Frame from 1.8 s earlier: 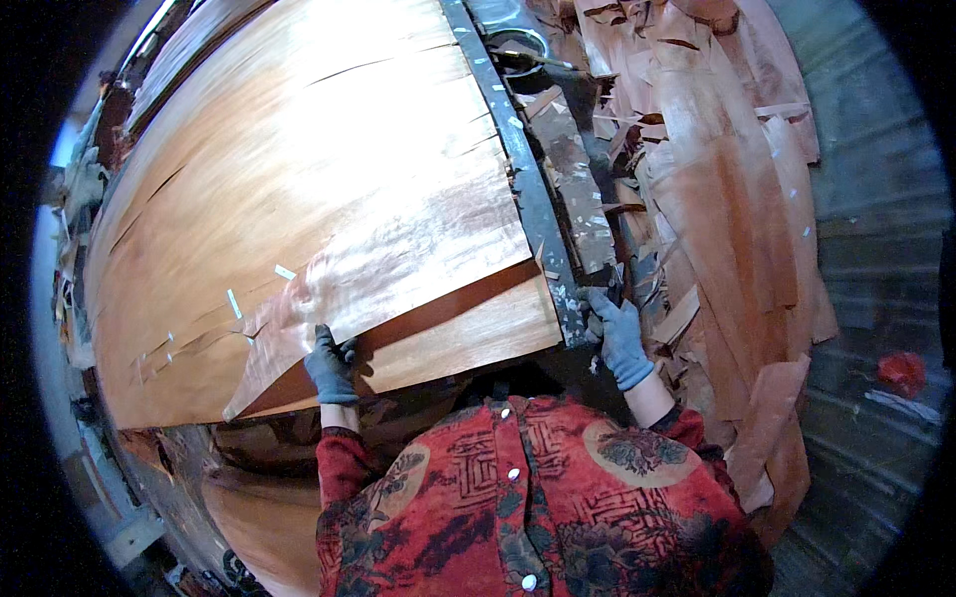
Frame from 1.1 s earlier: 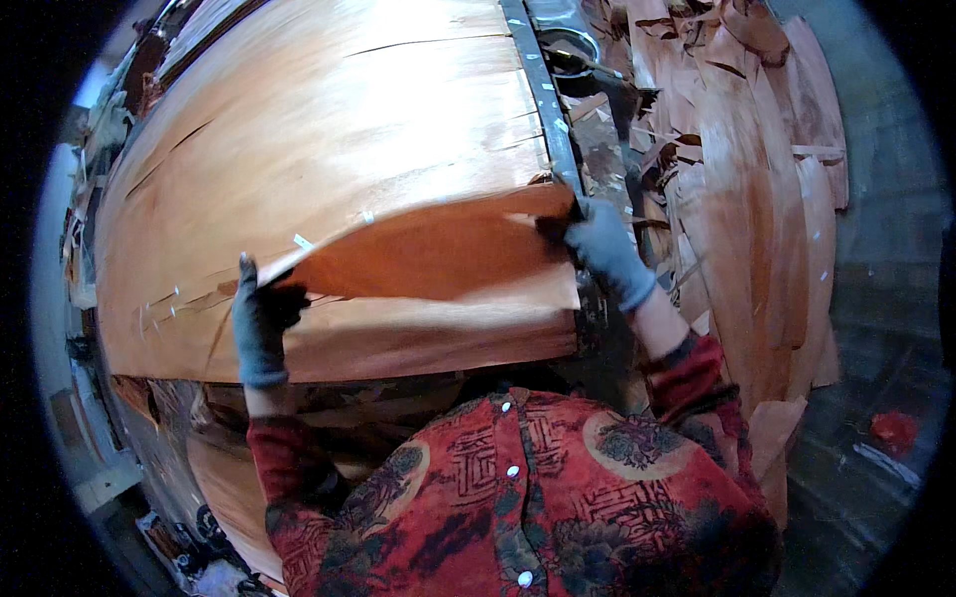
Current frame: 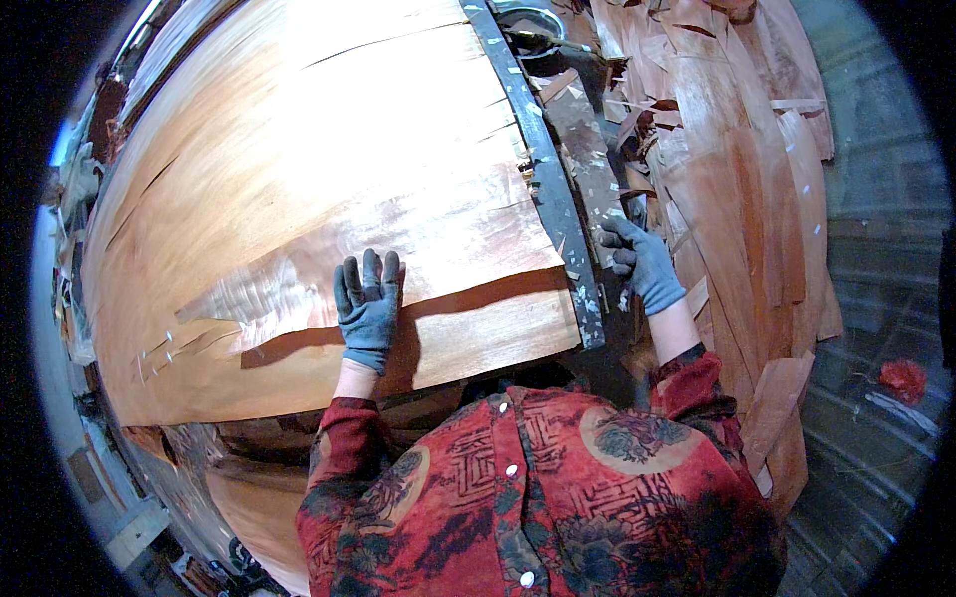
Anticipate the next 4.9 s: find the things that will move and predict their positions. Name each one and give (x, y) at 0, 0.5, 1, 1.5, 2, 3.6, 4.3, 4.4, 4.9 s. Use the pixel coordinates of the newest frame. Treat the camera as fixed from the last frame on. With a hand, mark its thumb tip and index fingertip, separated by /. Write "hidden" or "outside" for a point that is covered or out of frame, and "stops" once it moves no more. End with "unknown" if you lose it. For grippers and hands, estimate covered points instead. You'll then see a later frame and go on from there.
long tapered wood veneer strip: (396, 251) (401, 240) (405, 248) (403, 235) (400, 239) (331, 264) stops
black utility knife: hidden (633, 247) (631, 256) (629, 253) (632, 250) (433, 228) (439, 238) (454, 253) (470, 267)
left hand: (388, 283)/(388, 256) (365, 255)/(361, 229) (394, 267)/(395, 244) (395, 265)/(399, 237) (393, 273)/(400, 242) (391, 234)/(368, 203) (391, 234)/(364, 201) (390, 236)/(362, 202) (380, 242)/(353, 206)
right hand: (617, 222)/(605, 225) (614, 241)/(602, 243) (613, 254)/(604, 254) (612, 252)/(600, 256) (616, 247)/(603, 248) (425, 236)/(437, 228) (449, 249)/(456, 237) (466, 263)/(474, 252) (493, 277)/(493, 262)

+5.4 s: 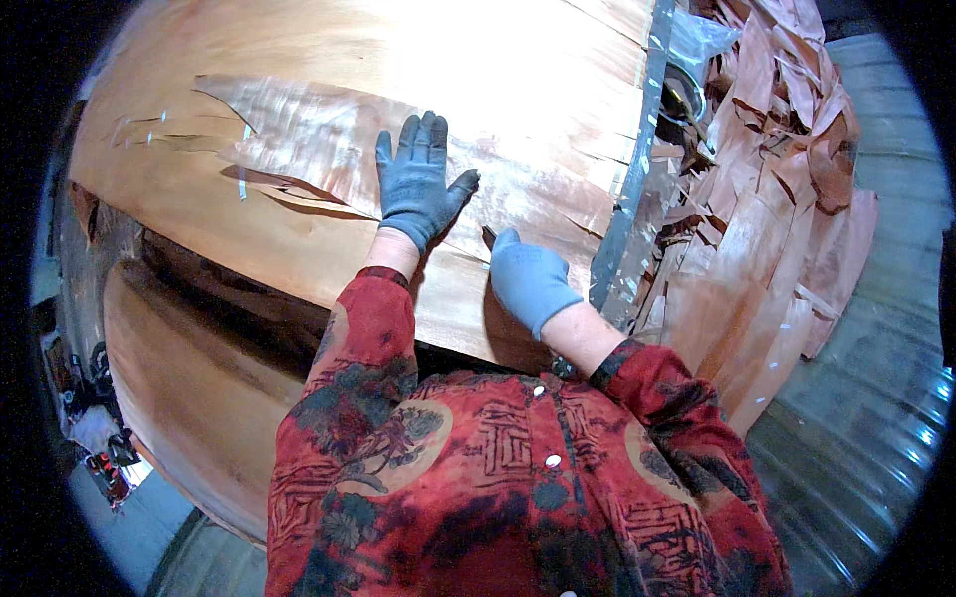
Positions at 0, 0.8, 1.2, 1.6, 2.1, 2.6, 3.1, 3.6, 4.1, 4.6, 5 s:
black utility knife: (494, 243) (517, 274) (528, 285) (568, 298) (625, 282) (537, 179) (508, 155) (530, 177) (596, 205) (653, 210) (529, 179)
left hand: (468, 169)/(437, 117) (474, 170)/(443, 127) (463, 173)/(440, 131) (458, 169)/(436, 130) (462, 172)/(437, 132) (491, 196)/(420, 131) (484, 205)/(424, 134) (485, 210)/(417, 133) (477, 207)/(416, 135) (486, 204)/(421, 133) (448, 220)/(396, 127)
right hand: (507, 269)/(515, 251) (532, 292)/(538, 284) (548, 300)/(551, 290) (582, 307)/(582, 298) (621, 291)/(625, 279) (529, 189)/(544, 187) (494, 160)/(492, 153) (554, 185)/(554, 174) (616, 217)/(615, 205) (637, 220)/(648, 207) (517, 196)/(528, 169)

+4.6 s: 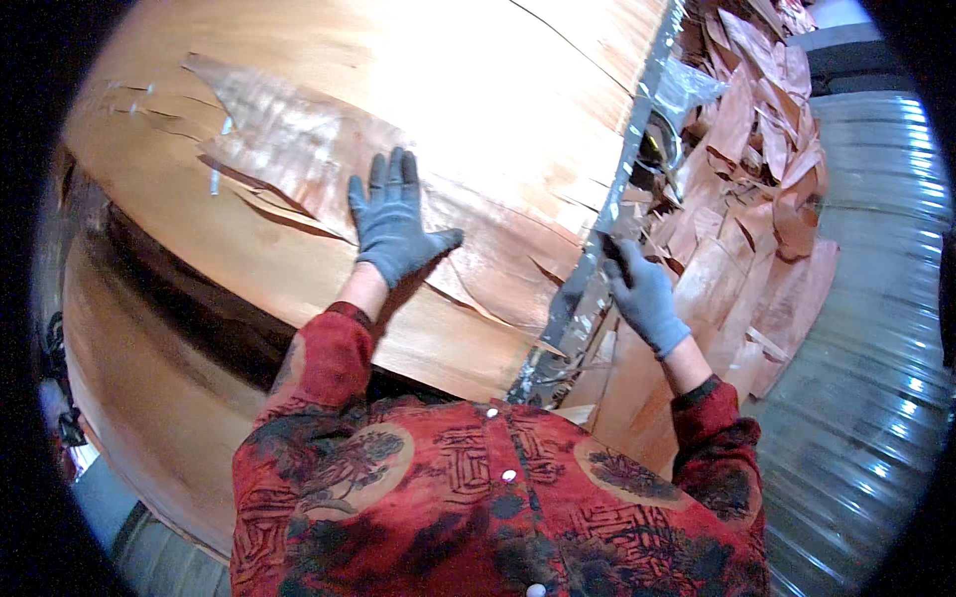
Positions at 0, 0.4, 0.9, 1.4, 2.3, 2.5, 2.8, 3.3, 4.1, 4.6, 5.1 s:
long tapered wood veneer strip: (342, 161) (342, 161) (353, 164) (235, 79) (452, 306) (563, 365) (600, 440) hidden hidden hidden hidden
small pointed veneer patch: hidden hidden (476, 255) (476, 255) (476, 255) (476, 255) (476, 255) (476, 255) (510, 255) (625, 112) (413, 47)
black utility knife: (617, 258) (501, 215) (503, 219) (489, 207) (483, 394) (584, 450) (613, 444) (640, 437) (572, 312) (679, 186) (567, 289)
ragged veneer scrap: hidden hidden hidden hidden hidden hidden hidden hidden hidden (558, 263) (532, 260)
left hand: (455, 234)/(403, 153) (416, 245)/(380, 143) (348, 117)/(370, 67) (141, 101)/(151, 81) (445, 440)/(457, 392) (480, 441)/(503, 379) (416, 392)/(416, 347) (409, 385)/(398, 349) (412, 198)/(383, 137) (414, 211)/(399, 155) (414, 214)/(401, 158)
right hand: (601, 267)/(612, 255) (487, 229)/(500, 204) (488, 234)/(508, 224) (481, 224)/(502, 218) (444, 425)/(477, 367) (573, 447)/(577, 438) (636, 475)/(636, 471) (636, 432)/(646, 425) (552, 299)/(559, 298) (685, 138)/(683, 131) (549, 288)/(560, 255)

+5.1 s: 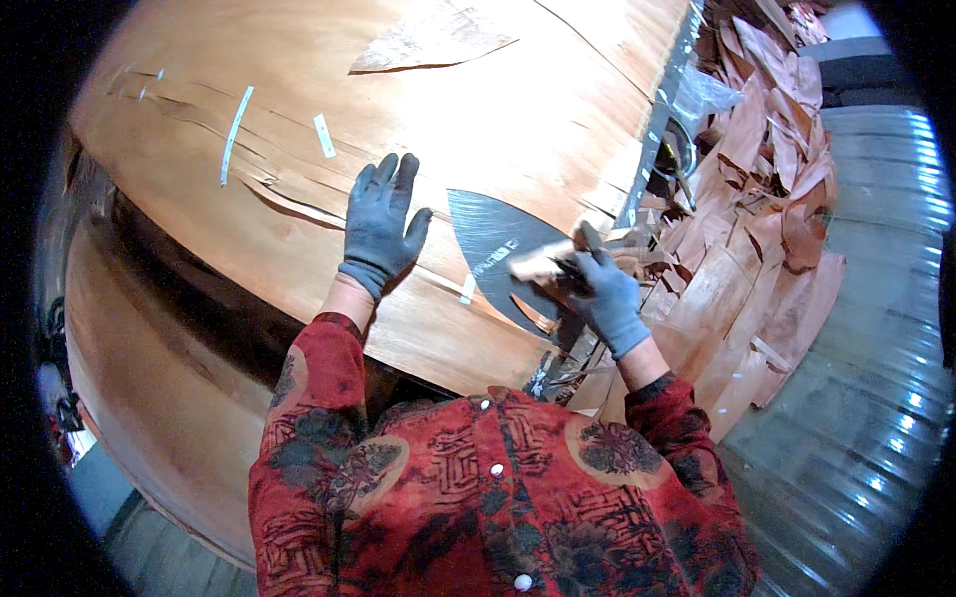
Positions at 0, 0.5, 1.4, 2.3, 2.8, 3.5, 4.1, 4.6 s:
small pointed veneer patch: (433, 42) (433, 42) (423, 56) (527, 254) (665, 233) (524, 255) stops
black utility knife: (580, 291) (555, 83) (478, 12) (592, 292) (680, 318) (603, 307) (587, 293) (592, 297)
left hand: (427, 211)/(415, 154) (422, 218)/(410, 163) (429, 216)/(413, 165) (431, 203)/(406, 146) (445, 217)/(428, 165) (420, 185)/(410, 136) (450, 204)/(427, 138) (455, 208)/(428, 137)
right hand: (562, 290)/(573, 256) (535, 101)/(547, 92) (466, 34)/(489, 22) (566, 275)/(580, 271) (689, 268)/(691, 278) (572, 290)/(579, 286) (563, 278)/(574, 286) (574, 286)/(585, 276)

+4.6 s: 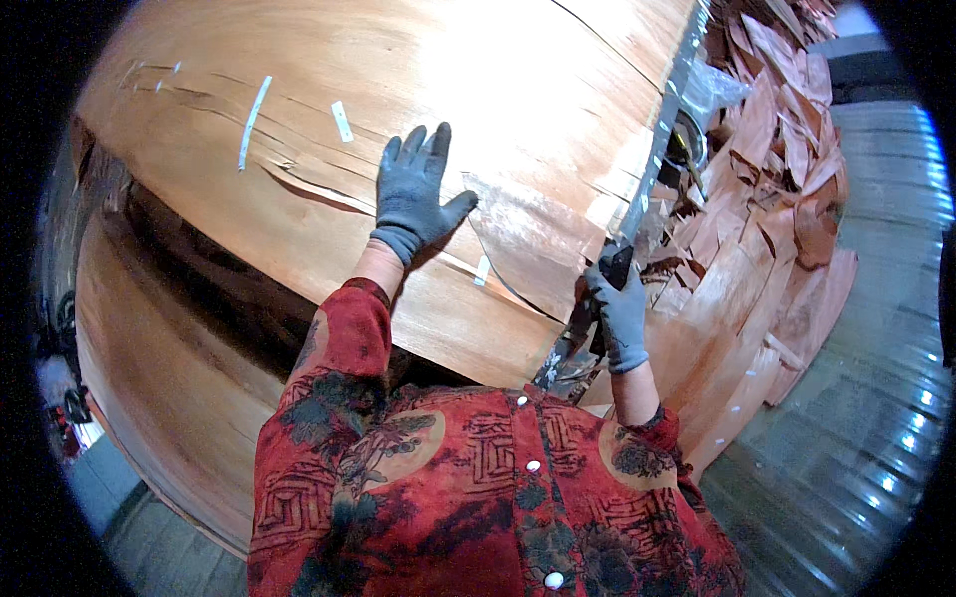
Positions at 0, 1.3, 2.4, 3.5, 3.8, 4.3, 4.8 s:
black utility knife: (606, 279) (605, 283) (604, 275) (487, 209) stops
left hand: (472, 192)/(446, 123) (461, 187)/(456, 158) (466, 189)/(461, 145) (449, 184)/(442, 127) (425, 190)/(394, 135) (590, 243)/(566, 191) (599, 276)/(567, 241)
right hand: (589, 271)/(600, 262) (587, 280)/(593, 275) (589, 270)/(589, 263) (611, 344)/(618, 327) (642, 347)/(644, 336) (695, 296)/(693, 286) (668, 195)/(666, 196)

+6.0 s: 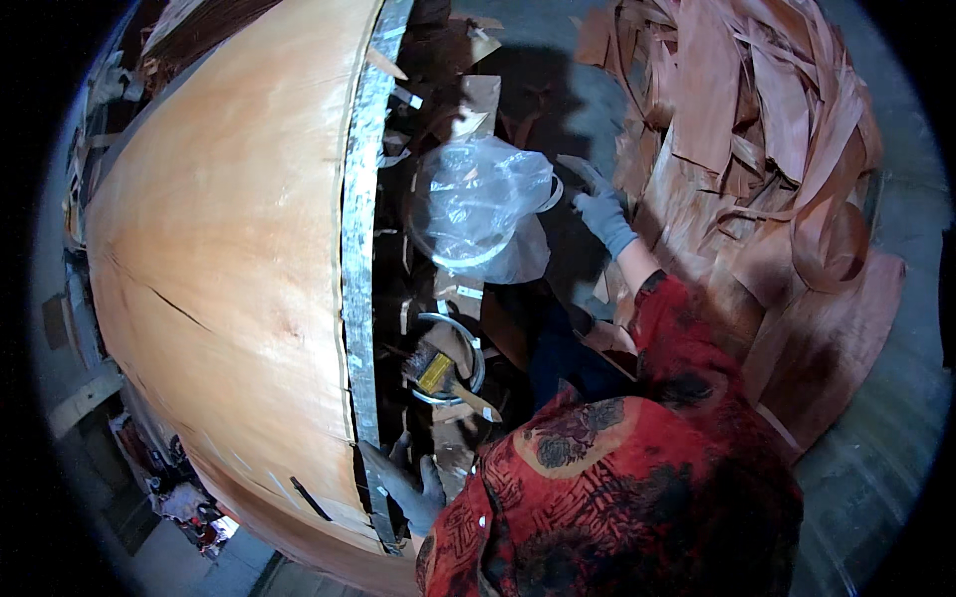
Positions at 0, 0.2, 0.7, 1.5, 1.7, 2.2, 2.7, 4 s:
white paper tape strip: (554, 194) (554, 207) (737, 272) (572, 376) (565, 382) (495, 371) (460, 399) (487, 308)
left hand: (430, 451)/(365, 436) (437, 406)/(371, 379) (555, 303)/(570, 268) (535, 376)/(513, 335) (505, 393)/(433, 346) (478, 434)/(496, 429) (458, 431)/(464, 426) (439, 379)/(448, 380)
right hand: (565, 194)/(560, 165) (579, 200)/(562, 184) (871, 284)/(874, 272) (621, 303)/(611, 286) (600, 344)/(587, 282) (495, 430)/(446, 419) (476, 400)/(427, 380) (499, 405)/(457, 376)

